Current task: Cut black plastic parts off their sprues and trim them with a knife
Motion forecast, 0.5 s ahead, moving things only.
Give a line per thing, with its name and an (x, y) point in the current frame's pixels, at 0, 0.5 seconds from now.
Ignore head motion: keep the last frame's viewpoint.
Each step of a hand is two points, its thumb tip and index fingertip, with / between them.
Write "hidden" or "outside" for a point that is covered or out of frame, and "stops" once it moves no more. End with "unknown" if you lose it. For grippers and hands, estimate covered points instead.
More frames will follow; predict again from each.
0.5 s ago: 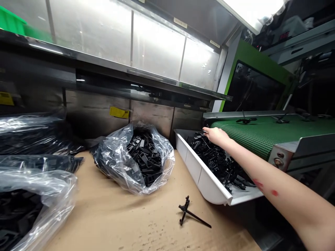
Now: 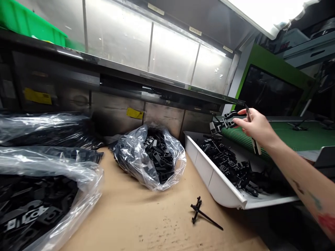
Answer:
slim trimming knife: (253, 132) (152, 182)
black sprue with molded parts attached: (225, 122) (151, 240)
right hand: (233, 120)/(233, 119) (146, 193)/(146, 190)

